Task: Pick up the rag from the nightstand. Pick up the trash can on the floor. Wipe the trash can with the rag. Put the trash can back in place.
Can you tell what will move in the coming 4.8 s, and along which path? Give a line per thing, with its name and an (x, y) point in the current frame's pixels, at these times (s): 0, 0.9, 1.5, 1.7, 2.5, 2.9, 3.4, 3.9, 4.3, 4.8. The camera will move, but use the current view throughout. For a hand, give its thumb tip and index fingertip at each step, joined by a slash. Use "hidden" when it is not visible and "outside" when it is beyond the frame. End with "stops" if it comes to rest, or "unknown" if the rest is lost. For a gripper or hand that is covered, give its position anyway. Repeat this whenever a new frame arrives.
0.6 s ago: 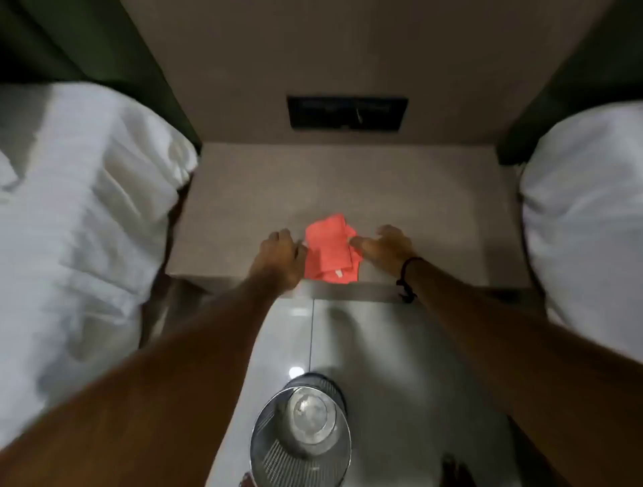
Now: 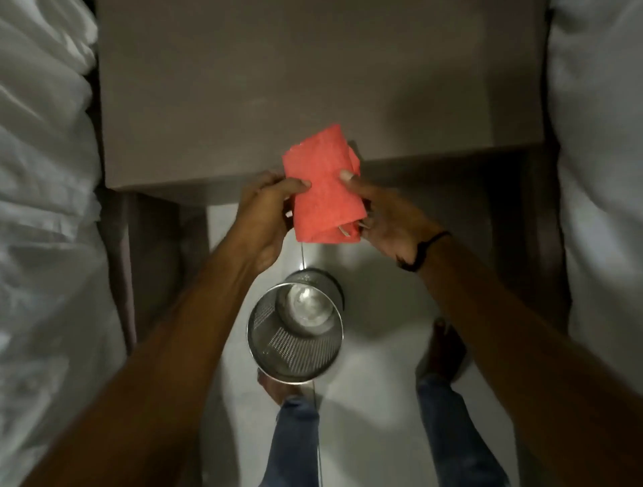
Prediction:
red-orange rag: (323, 187) (384, 324) (304, 339) (298, 325) (302, 321) (310, 330) (303, 337) (310, 333) (344, 320) (344, 243)
perforated steel trash can: (298, 325) (315, 323) (310, 324) (314, 335) (314, 339) (313, 340) (307, 355) (301, 351) (289, 315) (290, 313)
left hand: (309, 187)/(305, 172) (316, 331)/(325, 326) (250, 316)/(286, 309) (245, 320)/(289, 315) (260, 328)/(297, 327) (256, 328)/(293, 322) (254, 311)/(299, 319) (269, 306)/(304, 307) (319, 312)/(344, 316) (322, 252)/(322, 243)
right hand: (337, 179)/(328, 182) (382, 320)/(378, 319) (297, 367)/(299, 328) (299, 348)/(292, 315) (297, 342)/(294, 308) (311, 355)/(306, 321) (303, 362)/(300, 325) (305, 350)/(306, 318) (327, 312)/(332, 304) (342, 237)/(336, 227)

